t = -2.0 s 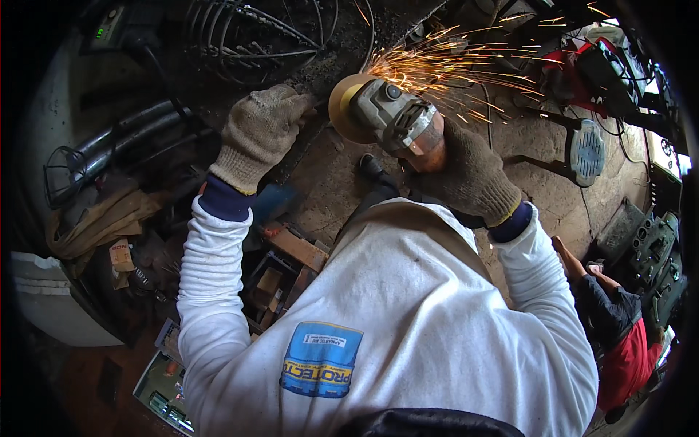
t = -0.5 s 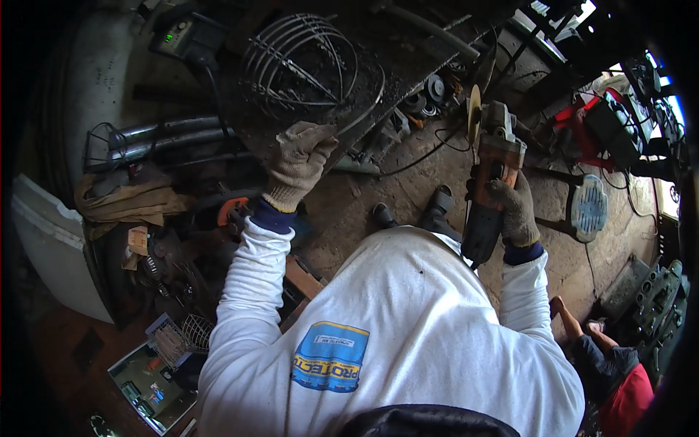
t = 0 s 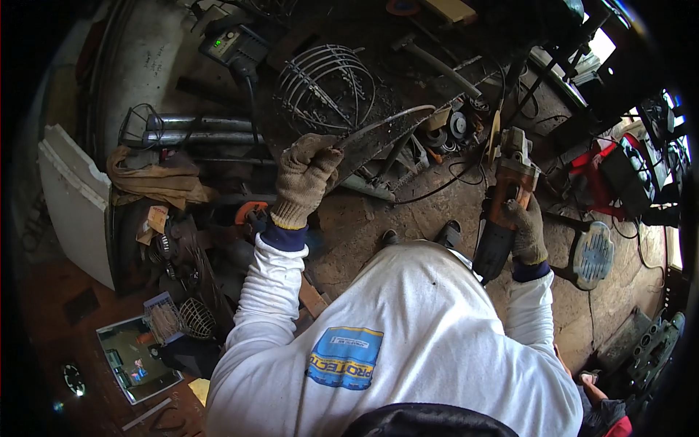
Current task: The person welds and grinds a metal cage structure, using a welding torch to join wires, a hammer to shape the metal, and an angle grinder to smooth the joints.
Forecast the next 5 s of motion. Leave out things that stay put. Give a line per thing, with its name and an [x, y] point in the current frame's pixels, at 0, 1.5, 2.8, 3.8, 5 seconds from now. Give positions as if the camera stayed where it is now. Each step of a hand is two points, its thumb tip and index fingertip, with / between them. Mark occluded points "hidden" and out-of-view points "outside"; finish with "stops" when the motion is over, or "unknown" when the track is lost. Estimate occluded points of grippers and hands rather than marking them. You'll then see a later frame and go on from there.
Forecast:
orange and black angle grinder: [509, 201] [443, 21] [373, 1] [377, 10] [371, 8]
curved metal wire: [382, 121] [412, 28] [265, 66] [247, 142] [285, 119]
left hand: [340, 155]/[338, 144] [415, 82]/[420, 77] [291, 108]/[305, 109] [263, 197]/[268, 191] [255, 183]/[268, 180]
right hand: [507, 202]/[503, 183] [480, 23]/[451, 3] outside/[368, 6] [361, 3]/[362, 0] [366, 23]/[393, 9]

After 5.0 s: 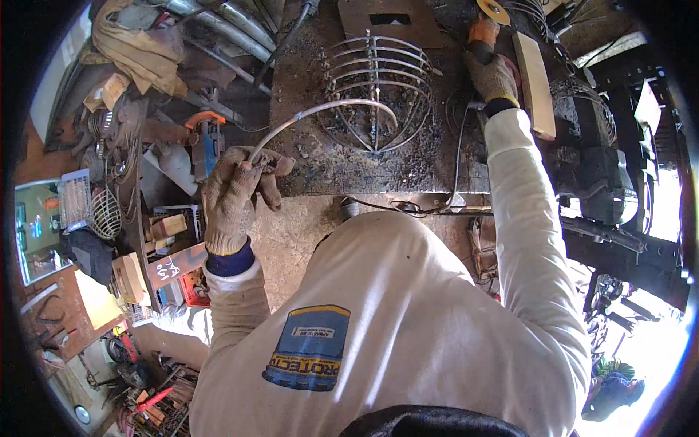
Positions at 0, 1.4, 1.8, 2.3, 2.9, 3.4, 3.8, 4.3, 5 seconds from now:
curved metal wire: [322, 107] [335, 93] [371, 99] [378, 97] [376, 102] stops
left hand: [244, 166]/[259, 163] [260, 150]/[275, 152] [303, 130]/[322, 138] [333, 130]/[324, 123] [321, 131]/[312, 126] stops
right hand: [463, 52]/[492, 60] [503, 78]/[517, 78] [430, 132]/[431, 114] [433, 126]/[434, 124] stops

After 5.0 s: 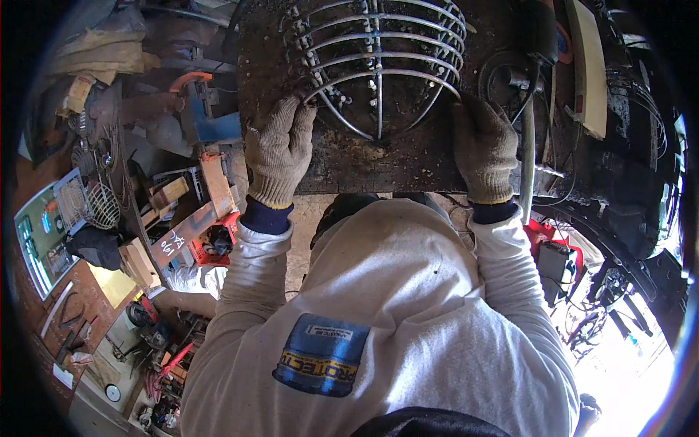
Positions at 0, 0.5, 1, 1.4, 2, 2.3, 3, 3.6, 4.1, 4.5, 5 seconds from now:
right hand: [459, 105]/[459, 97] [458, 106]/[460, 95] [459, 108]/[459, 94] [457, 107]/[458, 96] [456, 108]/[458, 92] [456, 107]/[459, 90] [454, 104]/[458, 94] [453, 105]/[462, 87] [507, 137]/[526, 112] [535, 167]/[550, 149] [544, 177]/[554, 160]

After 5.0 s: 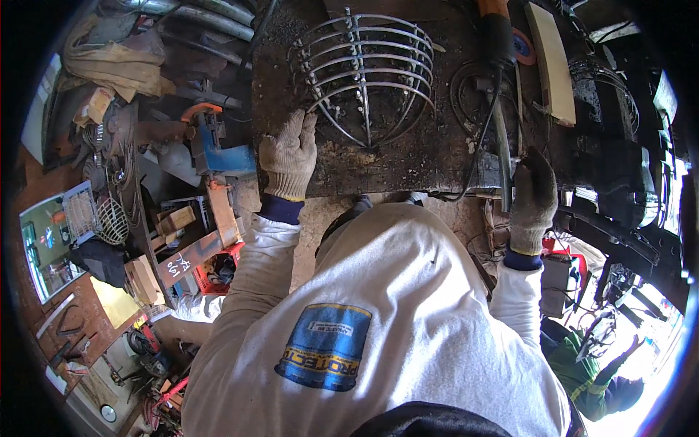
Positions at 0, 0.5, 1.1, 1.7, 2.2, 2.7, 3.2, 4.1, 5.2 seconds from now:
curved metal wire: [369, 84] [349, 82] [357, 78] [372, 85] [375, 82] [376, 85] [374, 89] stops
taped welding torch: hidden hidden [601, 226] [619, 265] [604, 173] [510, 120] [459, 128] [438, 136] [434, 132]
left hand: [311, 120]/[303, 116] [296, 123]/[295, 117] [288, 119]/[297, 111] [308, 119]/[302, 114] [318, 118]/[311, 115] stops
right hand: [523, 168]/[530, 152] [532, 175]/[544, 162] [589, 205]/[587, 214] [625, 257]/[631, 249] [582, 188]/[595, 164] [536, 154]/[508, 129] [488, 144]/[467, 130] [470, 146]/[454, 131] [469, 131]/[444, 128]

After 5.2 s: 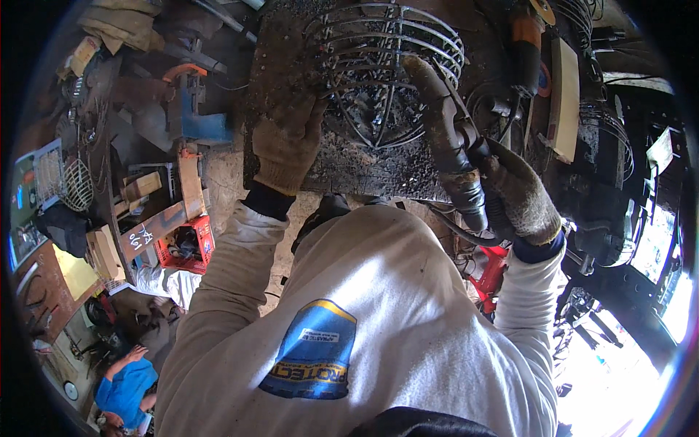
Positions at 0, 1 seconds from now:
right hand: [487, 157]/[458, 145] [468, 180]/[458, 145]

